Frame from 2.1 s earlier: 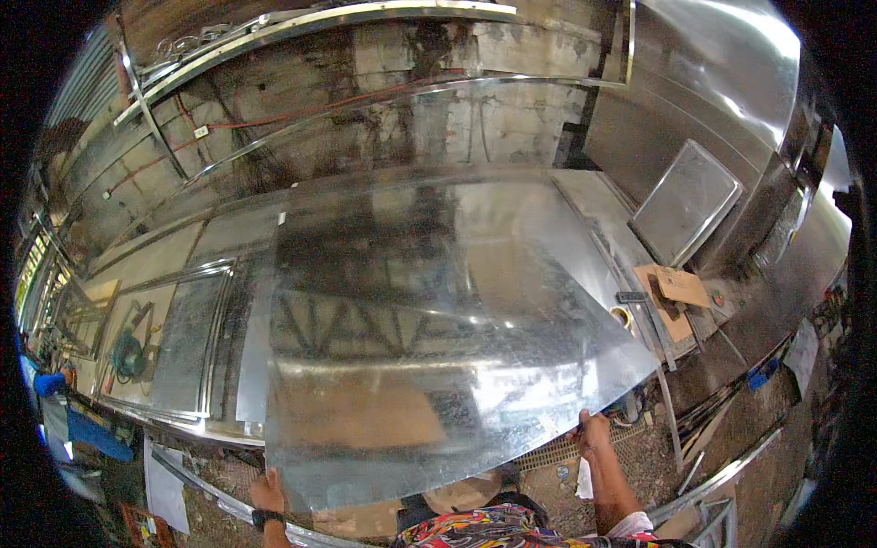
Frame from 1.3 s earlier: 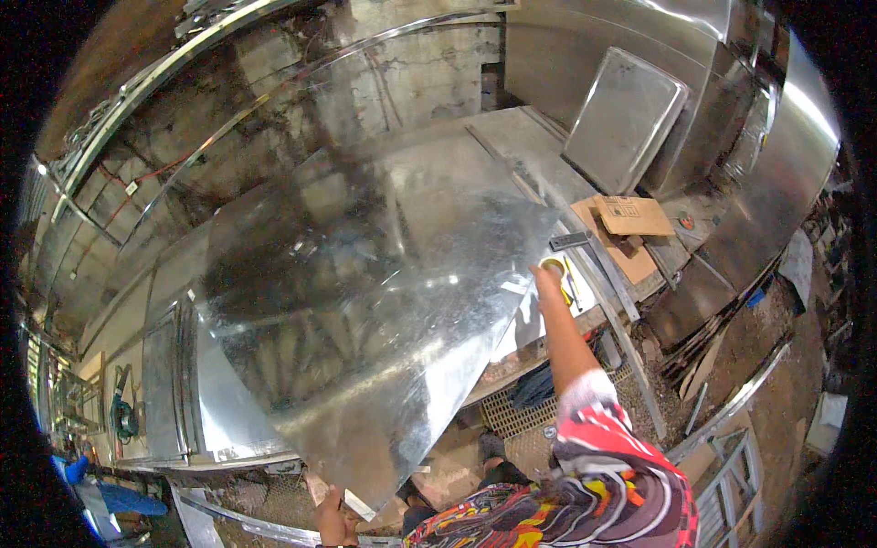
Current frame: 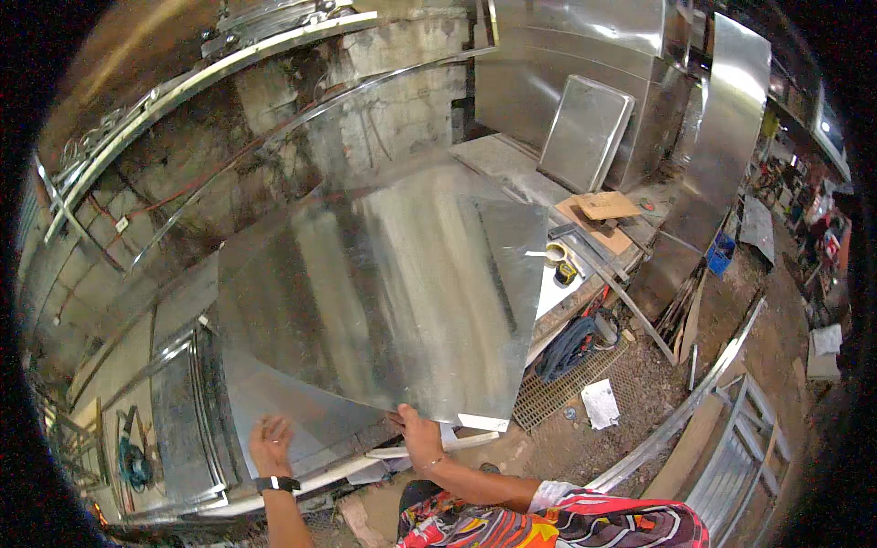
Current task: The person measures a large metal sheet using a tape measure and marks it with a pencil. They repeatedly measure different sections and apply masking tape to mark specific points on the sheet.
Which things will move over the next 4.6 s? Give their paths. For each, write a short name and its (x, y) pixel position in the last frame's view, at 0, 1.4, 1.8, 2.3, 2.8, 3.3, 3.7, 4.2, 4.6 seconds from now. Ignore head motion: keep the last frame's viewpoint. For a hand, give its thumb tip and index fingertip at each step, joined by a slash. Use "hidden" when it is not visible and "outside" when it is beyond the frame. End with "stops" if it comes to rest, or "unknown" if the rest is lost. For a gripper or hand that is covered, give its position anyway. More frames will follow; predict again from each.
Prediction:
large shiny metal sheet: (384, 295) (397, 289) (403, 297) (397, 281) (371, 328) (362, 321) (364, 314) (410, 286) (395, 320)
left hand: (255, 425)/(267, 418) (335, 405)/(337, 413) (434, 437)/(436, 433) (449, 369)/(457, 365) (471, 369)/(477, 364) (255, 413)/(259, 421) (290, 406)/(299, 410) (378, 409)/(383, 409) (449, 440)/(457, 441)
right hand: (392, 416)/(395, 422) (624, 287)/(616, 285) (591, 223)/(582, 224) (560, 212)/(555, 221) (494, 313)/(480, 329) (496, 316)/(494, 323) (502, 301)/(504, 309) (521, 251)/(524, 254) (504, 255)/(509, 260)

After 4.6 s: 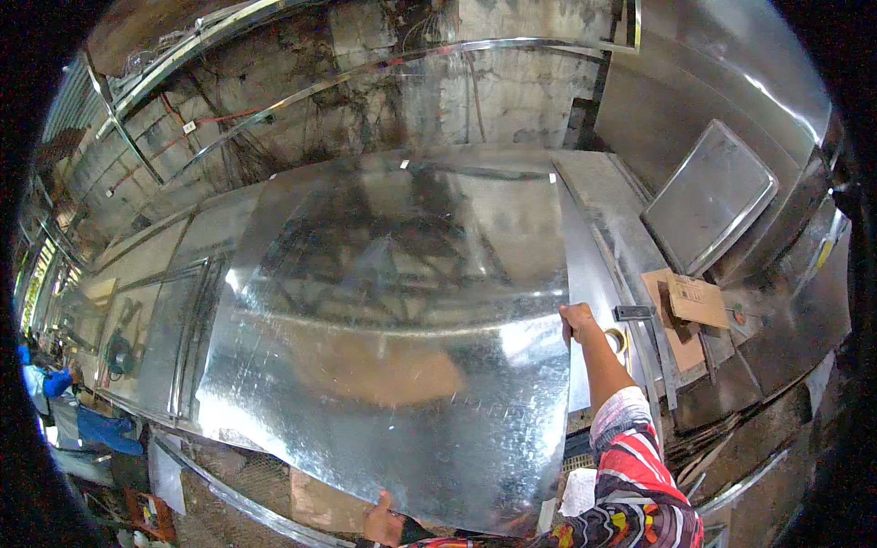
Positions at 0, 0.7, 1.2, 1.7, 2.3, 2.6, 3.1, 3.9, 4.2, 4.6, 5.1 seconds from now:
large shiny metal sheet: (397, 336) (399, 331) (391, 344) (384, 316) (387, 346) (378, 337) (375, 346) stops
yellow and black tape measure: (616, 373) (616, 373) (616, 373) (616, 373) (616, 373) (616, 373) (616, 373) (590, 381) (508, 492) (489, 512) (337, 487)
left hand: (382, 488)/(394, 488) (436, 500)/(450, 502) (366, 471)/(377, 478) (271, 429)/(278, 434) (275, 481)/(284, 491) (268, 471)/(273, 485) (283, 492)/(290, 506) (436, 513)/(426, 503) (515, 491)/(504, 475) (507, 521)/(488, 505) (352, 494)/(338, 485)
right hand: (557, 310)/(561, 318) (548, 304)/(556, 295) (493, 493)/(481, 506) (516, 467)/(505, 465) (516, 484)/(517, 476) (495, 464)/(494, 463) (499, 493)/(495, 495) (577, 396)/(600, 366) (500, 514)/(521, 465) (521, 513)/(517, 502) (579, 457)/(577, 452)

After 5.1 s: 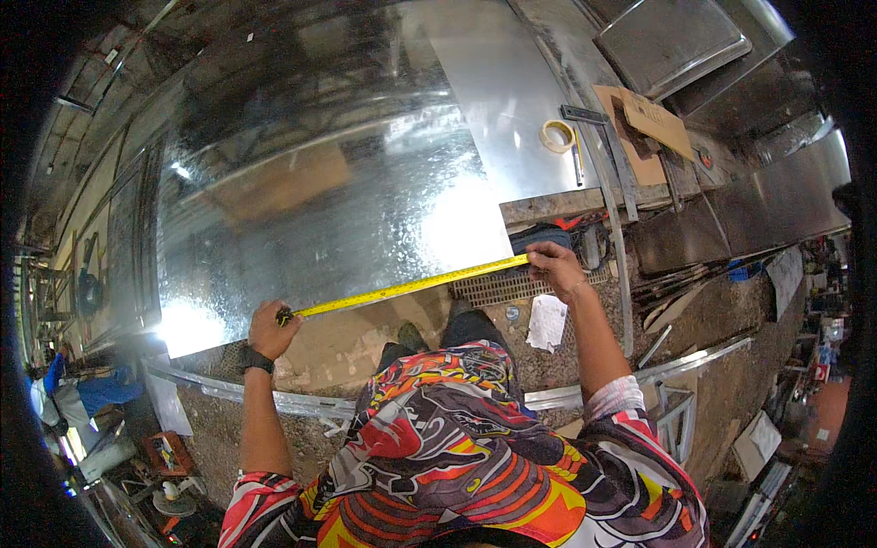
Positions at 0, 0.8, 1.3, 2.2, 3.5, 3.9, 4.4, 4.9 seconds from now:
yellow and black tape measure: (284, 316) (297, 329) (300, 327) (296, 326) (246, 342) (242, 334) stops
left hand: (299, 321)/(285, 315) (308, 336)/(295, 333) (309, 334)/(296, 332) (306, 332)/(292, 330) (266, 345)/(251, 345) (260, 341)/(246, 340) stops
right hand: (530, 255)/(528, 251) (525, 267)/(529, 265) (521, 266)/(517, 268) (509, 268)/(506, 275) (537, 259)/(534, 265) (546, 252)/(545, 262) (547, 252)/(545, 263) (557, 252)/(555, 261)

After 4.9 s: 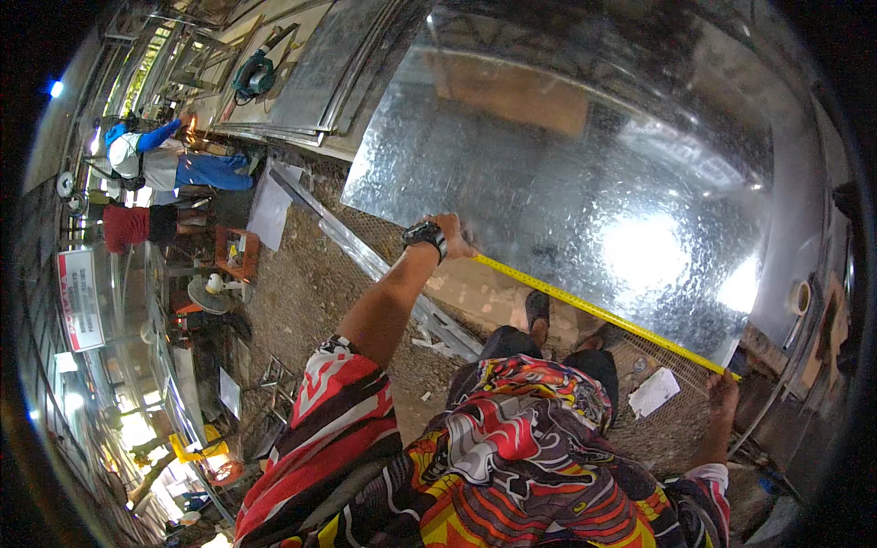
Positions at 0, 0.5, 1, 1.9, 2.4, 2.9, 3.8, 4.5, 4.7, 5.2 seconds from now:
yellow and black tape measure: (462, 238) (440, 247) (434, 233) (411, 228) (415, 230) (418, 229) (423, 229) (406, 226) (415, 225) (414, 224)
left hand: (473, 256)/(448, 235) (474, 252)/(457, 233) (436, 243)/(415, 235) (420, 243)/(400, 237) (423, 242)/(404, 238) (427, 245)/(409, 238) (431, 243)/(410, 238) (418, 237)/(396, 227) stops
right hand: (728, 369)/(721, 374) (719, 364)/(713, 363) (709, 362)/(701, 362) (704, 357)/(695, 357) (701, 357)/(692, 358) (713, 369)/(702, 367) (708, 361)/(704, 363) stops

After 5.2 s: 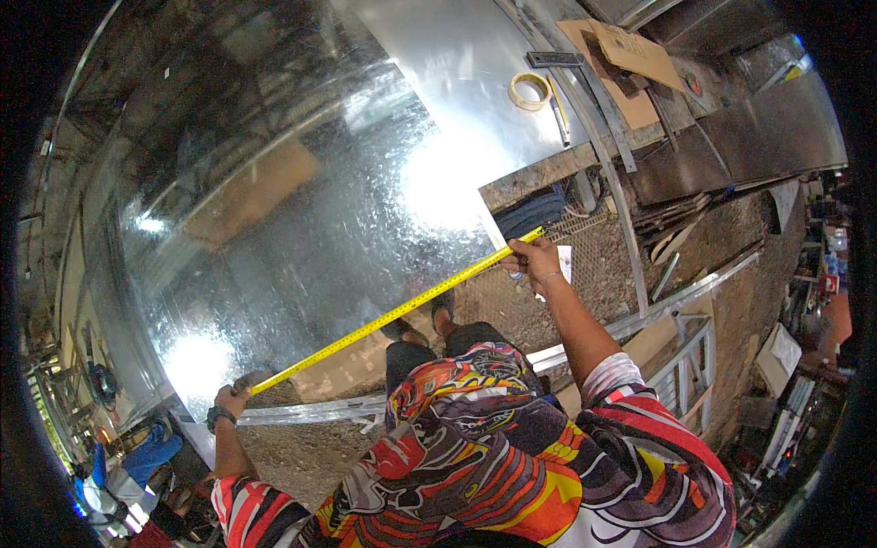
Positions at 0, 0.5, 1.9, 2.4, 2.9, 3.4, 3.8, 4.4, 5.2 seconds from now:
yellow and black tape measure: (238, 389) (240, 387) (231, 395) (237, 390) (241, 389) (257, 386) (256, 377) (256, 374) hidden
yellow pencil: (559, 104) (559, 104) (559, 104) (559, 104) (559, 104) (498, 142) (427, 191) (312, 287) (283, 358)
left hand: (250, 391)/(235, 397) (252, 387)/(239, 395) (244, 394)/(231, 400) (249, 391)/(237, 398) (252, 391)/(243, 401) (266, 387)/(253, 391) (268, 382)/(254, 384) (262, 375)/(252, 373) (265, 373)/(255, 364)
right hand: (511, 242)/(515, 243) (518, 241)/(516, 243) (503, 251)/(501, 251) (503, 256)/(506, 255) (595, 175)/(598, 177) (544, 97)/(553, 93) (552, 84)/(557, 75) (325, 246)/(326, 237) (281, 353)/(287, 351)

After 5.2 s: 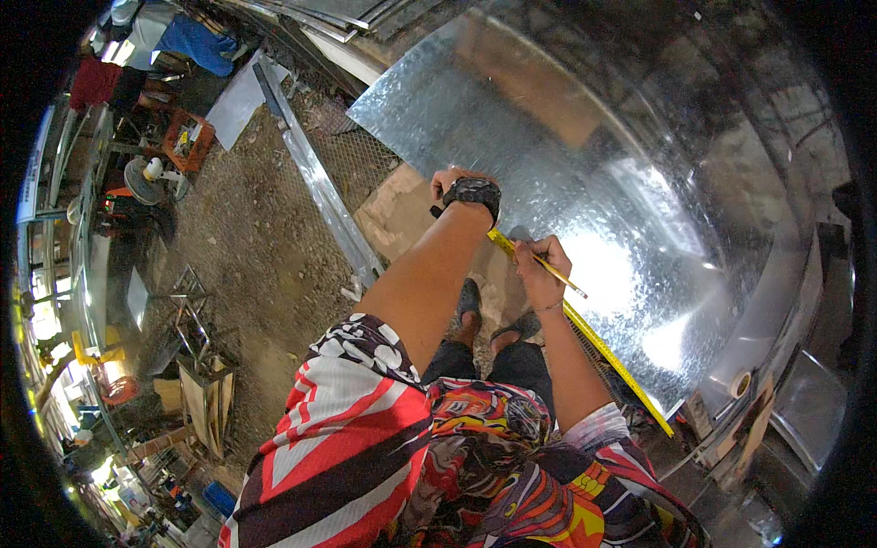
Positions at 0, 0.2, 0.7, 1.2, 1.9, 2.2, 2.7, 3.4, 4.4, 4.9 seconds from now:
yellow and black tape measure: hidden hidden hidden hidden hidden hidden (439, 280) (639, 321) (629, 317) (638, 316)
yellow pencil: (558, 274) (554, 275) (551, 273) (551, 275) (549, 274) (566, 273) (588, 387) (700, 402) (711, 399) (729, 383)
left hand: (479, 220)/(475, 196) (476, 215)/(472, 200) (470, 211)/(467, 200) (475, 212)/(469, 200) (475, 213)/(469, 199) (476, 214)/(470, 202) (467, 294)/(435, 268) (646, 342)/(635, 308) (624, 333)/(621, 290) (607, 372)/(617, 338)
right hand: (523, 244)/(533, 254) (521, 244)/(532, 259) (519, 244)/(531, 259) (518, 244)/(531, 259) (516, 245)/(531, 258) (533, 237)/(536, 247) (572, 351)/(579, 345) (706, 369)/(712, 358) (714, 390)/(723, 392) (724, 370)/(729, 369)

